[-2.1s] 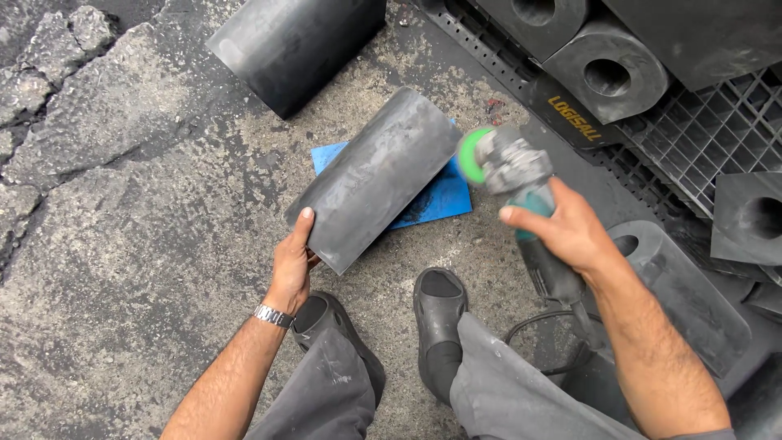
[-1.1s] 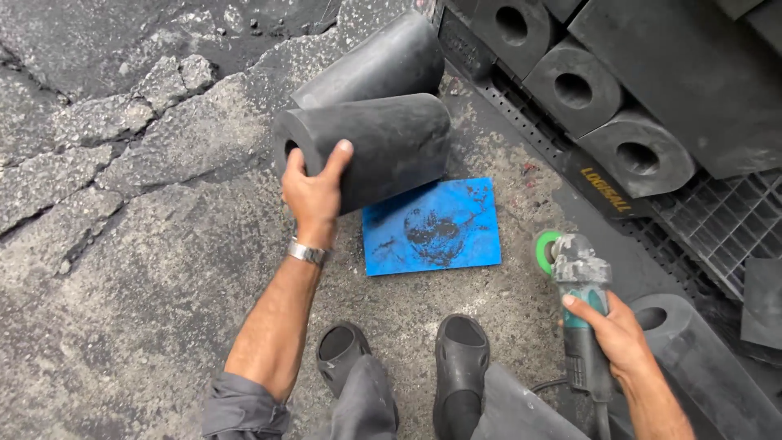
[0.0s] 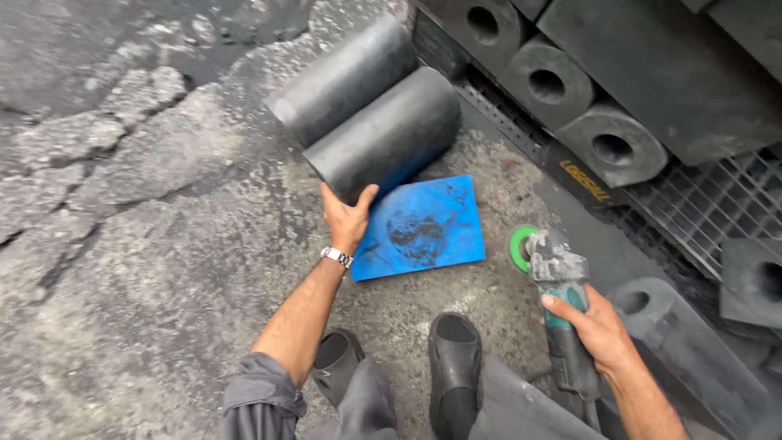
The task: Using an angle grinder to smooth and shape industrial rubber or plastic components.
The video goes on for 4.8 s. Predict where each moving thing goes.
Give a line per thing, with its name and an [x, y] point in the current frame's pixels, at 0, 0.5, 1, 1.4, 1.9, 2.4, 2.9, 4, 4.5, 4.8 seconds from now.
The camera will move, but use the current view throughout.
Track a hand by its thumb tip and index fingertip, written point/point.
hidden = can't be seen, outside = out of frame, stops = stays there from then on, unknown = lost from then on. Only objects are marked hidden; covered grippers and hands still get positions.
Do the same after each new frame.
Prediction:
angle grinder with green disc: [561, 296] [557, 297] [552, 283] [555, 291] [544, 285] [536, 309] [547, 323] outside outside outside
black rubber block with bore: [385, 134] [367, 113] [372, 115] [389, 113] [389, 113] [390, 114] [413, 101] stops
black rubber block with bore: [342, 79] [342, 79] [342, 79] [342, 79] [324, 52] [364, 55] stops
black rubber block with bore: hidden hidden hidden hidden hidden hidden hidden outside outside [605, 423]
left hand: [378, 182]/[340, 168] [340, 143]/[313, 129] [367, 164]/[327, 158] [304, 106]/[295, 115] [307, 101]/[281, 101] [373, 176]/[310, 136] [360, 236]/[335, 189] [627, 426]/[627, 380] [577, 410]/[540, 361] [605, 382]/[565, 354]
right hand: [550, 297]/[553, 291] [544, 302]/[547, 295] [537, 289]/[541, 281] [543, 298]/[546, 286] [528, 292]/[534, 286] [520, 318]/[525, 305] [530, 337]/[541, 317] outside outside outside

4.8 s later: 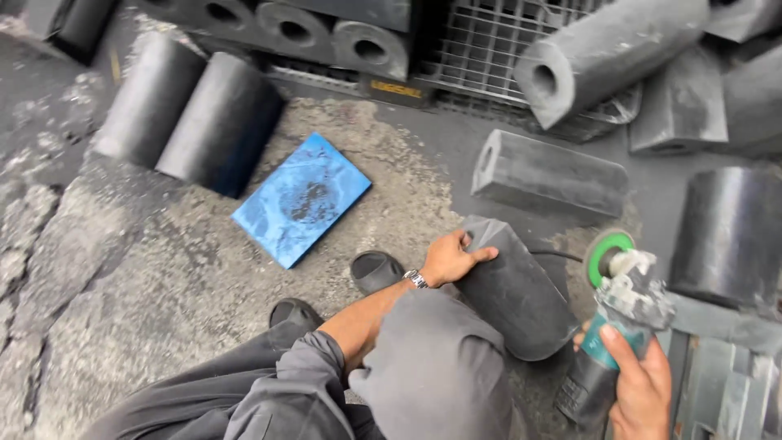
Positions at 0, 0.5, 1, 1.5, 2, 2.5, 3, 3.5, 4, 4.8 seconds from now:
angle grinder with green disc: [618, 332] [587, 298] [533, 273] [495, 230] [501, 206] [499, 198] [487, 206] [422, 130] [374, 155] [352, 178]
black rubber block with bore: [513, 291] [374, 172] [242, 163] [248, 158] [275, 183] [275, 165] [268, 159] [244, 172] stops
left hand: [493, 257]/[463, 254] [405, 175]/[363, 178] [275, 163]/[234, 172] [300, 167]/[260, 169] [262, 226]/[250, 196] [298, 195]/[272, 169] [310, 185]/[274, 165] [312, 174]/[287, 171] [375, 196]/[413, 164] [370, 219]/[401, 182]
right hand: [603, 332]/[603, 318] [584, 297]/[578, 286] [529, 267]/[528, 257] [484, 246]/[482, 242] [505, 285]/[506, 273] [489, 291]/[494, 275] [470, 253]/[483, 230] [399, 155]/[407, 108] [356, 180]/[377, 149] [334, 210]/[363, 180]

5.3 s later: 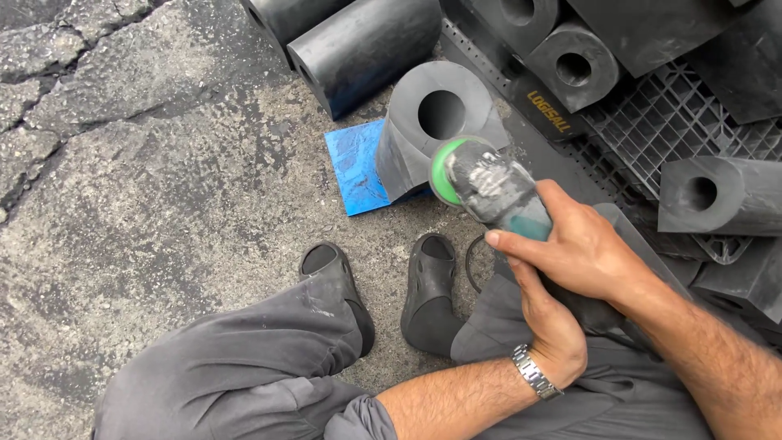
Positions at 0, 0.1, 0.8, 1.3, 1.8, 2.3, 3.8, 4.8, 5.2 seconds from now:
angle grinder with green disc: [516, 210] [527, 205] [566, 191] [562, 195] [535, 210] [566, 207] [559, 184] [540, 189] [545, 187]
left hand: [518, 259]/[524, 233] [520, 253]/[534, 226] [549, 233]/[573, 219] [549, 239]/[577, 221] [536, 266]/[536, 237] [555, 245]/[572, 217] [561, 240]/[582, 225] [528, 237]/[561, 213] [532, 238]/[566, 217]
right hand: [500, 237]/[534, 211] [503, 236]/[542, 214] [543, 202]/[561, 190] [536, 217]/[553, 195] [507, 242]/[536, 216] [538, 226]/[546, 192] [533, 213]/[551, 177] [508, 210]/[543, 190] [511, 209]/[547, 189]

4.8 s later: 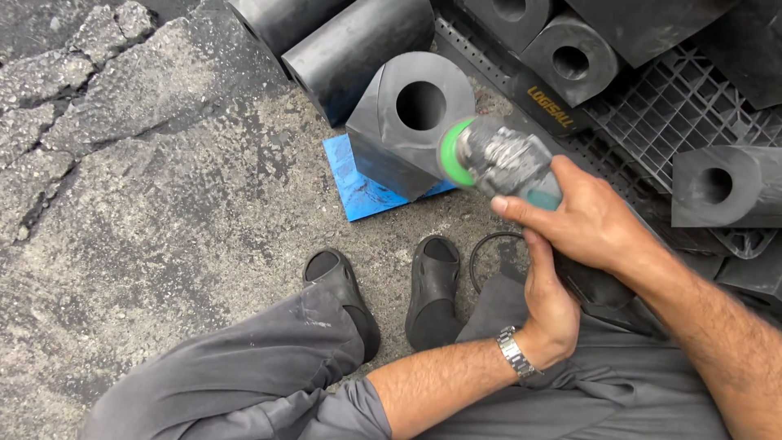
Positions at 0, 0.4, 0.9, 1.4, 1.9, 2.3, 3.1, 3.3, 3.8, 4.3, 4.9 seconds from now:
angle grinder with green disc: [535, 186] [540, 184] [532, 198] [539, 184] [527, 206] [530, 198] [543, 193] [528, 203] [522, 199] [541, 202] [529, 206]
left hand: [524, 236]/[559, 210] [528, 237]/[565, 214] [532, 243]/[571, 219] [528, 239]/[563, 214] [529, 250]/[553, 221] [529, 249]/[566, 223] [536, 245]/[571, 220] [535, 250]/[572, 221] [526, 251]/[562, 229] [544, 252]/[580, 229] [545, 255]/[579, 233]
right hand: [501, 209]/[539, 187] [505, 208]/[543, 186] [504, 211]/[540, 185] [503, 211]/[539, 187] [500, 222]/[536, 192] [498, 228]/[543, 205] [504, 221]/[543, 192] [500, 224]/[538, 194] [489, 231]/[527, 200] [504, 228]/[524, 185] [498, 228]/[526, 196]

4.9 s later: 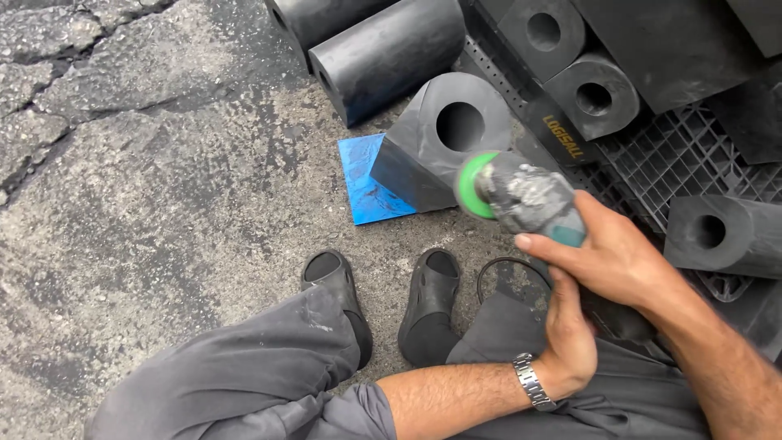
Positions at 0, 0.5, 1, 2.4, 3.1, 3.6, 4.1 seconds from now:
angle grinder with green disc: [556, 220] [539, 216] [535, 220] [635, 210] [594, 223] [588, 210] [585, 219]
black rubber block with bore: [441, 142] [441, 142] [441, 142] [441, 142] [441, 142] [448, 157] [445, 158]
left hand: [562, 270]/[592, 253] [544, 267]/[570, 242] [543, 270]/[571, 244] [478, 313]/[484, 268] [450, 234]/[430, 147] [434, 237]/[379, 129] [431, 234]/[375, 129]
right hand: [524, 239]/[551, 210] [505, 234]/[535, 198] [503, 240]/[537, 210] [613, 251]/[641, 188] [576, 262]/[607, 190] [566, 262]/[598, 182] [565, 270]/[600, 191]

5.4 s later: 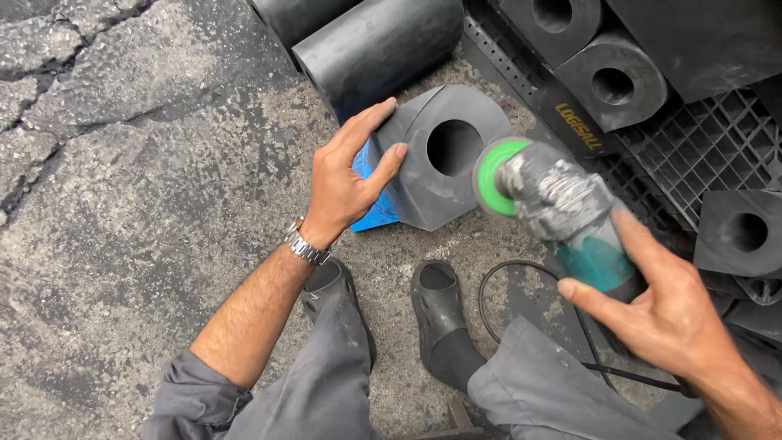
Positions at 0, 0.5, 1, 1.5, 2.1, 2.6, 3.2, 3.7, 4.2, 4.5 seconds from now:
angle grinder with green disc: [583, 235] [564, 257] [571, 254] [584, 233] [569, 237] [549, 255] [551, 244] [585, 243] [544, 233] [567, 238]
left hand: [403, 150]/[390, 105] [400, 151]/[388, 106] [398, 148]/[387, 104] [393, 143]/[388, 107] [386, 132]/[391, 105] [389, 136]/[390, 122] [393, 139]/[388, 124] [393, 137]/[387, 122] [388, 136]/[382, 120] [384, 133]/[382, 121]
right hand: [566, 289]/[605, 206] [564, 304]/[602, 221] [566, 306]/[603, 222] [566, 292]/[600, 205] [555, 290]/[587, 200] [542, 307]/[578, 218] [553, 302]/[586, 211] [581, 293]/[622, 207] [549, 288]/[577, 196] [559, 288]/[593, 200]

